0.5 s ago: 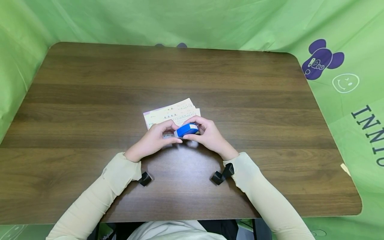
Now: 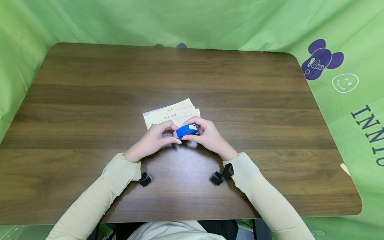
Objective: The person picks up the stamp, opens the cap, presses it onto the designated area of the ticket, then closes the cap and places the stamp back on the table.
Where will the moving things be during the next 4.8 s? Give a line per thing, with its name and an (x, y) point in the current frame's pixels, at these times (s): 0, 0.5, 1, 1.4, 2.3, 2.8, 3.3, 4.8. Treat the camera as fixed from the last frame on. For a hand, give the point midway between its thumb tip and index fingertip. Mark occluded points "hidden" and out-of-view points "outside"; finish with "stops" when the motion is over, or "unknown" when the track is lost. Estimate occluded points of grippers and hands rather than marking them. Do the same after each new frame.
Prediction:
blue stamp with clear cap: (187, 131) (186, 131) (186, 131) (187, 130) (190, 127) (196, 121) (207, 112) (227, 105)
right hand: (193, 132) (193, 133) (193, 133) (193, 132) (196, 129) (203, 121) (213, 112) (235, 105)

